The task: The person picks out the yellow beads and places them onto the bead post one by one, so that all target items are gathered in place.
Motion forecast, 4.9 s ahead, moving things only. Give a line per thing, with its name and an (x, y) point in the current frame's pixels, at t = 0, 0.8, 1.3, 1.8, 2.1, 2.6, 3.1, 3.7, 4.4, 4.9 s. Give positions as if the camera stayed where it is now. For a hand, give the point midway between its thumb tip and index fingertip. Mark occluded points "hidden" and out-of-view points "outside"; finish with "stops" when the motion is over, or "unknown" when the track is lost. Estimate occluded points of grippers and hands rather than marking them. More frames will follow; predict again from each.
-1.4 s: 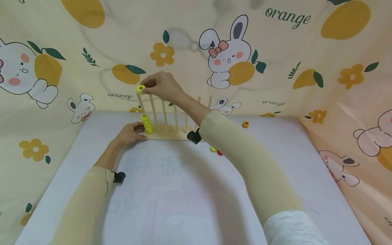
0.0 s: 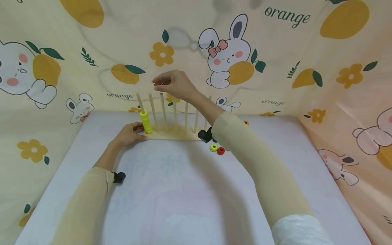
yellow bead: hidden (214, 130) (214, 130) (214, 130) (214, 130) (214, 130) (214, 130) (215, 131) (217, 122) (219, 111)
right hand: (158, 85) (190, 85) (206, 92) (215, 105) (218, 113) (220, 124) (218, 129) (219, 129) (221, 121) (223, 111)

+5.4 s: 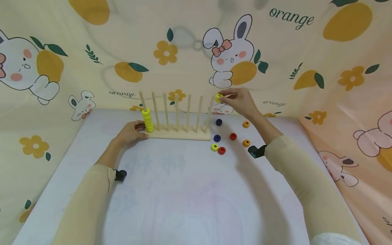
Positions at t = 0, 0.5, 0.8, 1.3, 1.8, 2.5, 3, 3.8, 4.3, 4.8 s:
yellow bead: (219, 98) (212, 89) (202, 86) (184, 84) (168, 83) (145, 85) (139, 89) (145, 108) stops
right hand: (222, 97) (215, 89) (206, 86) (188, 84) (172, 84) (149, 85) (143, 88) (164, 85) (184, 92) (198, 103)

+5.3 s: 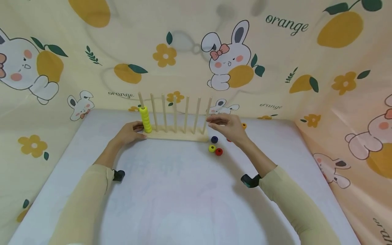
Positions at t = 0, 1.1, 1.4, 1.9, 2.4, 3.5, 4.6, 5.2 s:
yellow bead: (212, 148) (212, 148) (212, 148) (212, 147) (212, 140) (194, 118) (167, 93) (151, 88)
right hand: (211, 123) (217, 146) (216, 149) (215, 148) (215, 141) (196, 119) (169, 94) (154, 88)

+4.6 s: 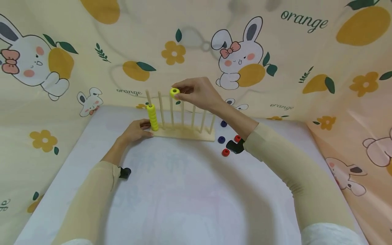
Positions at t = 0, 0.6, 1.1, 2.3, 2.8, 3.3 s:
yellow bead: (175, 92) (159, 86) (152, 87) (150, 104) stops
right hand: (177, 93) (162, 87) (154, 87) (153, 87) (176, 87) (207, 90)

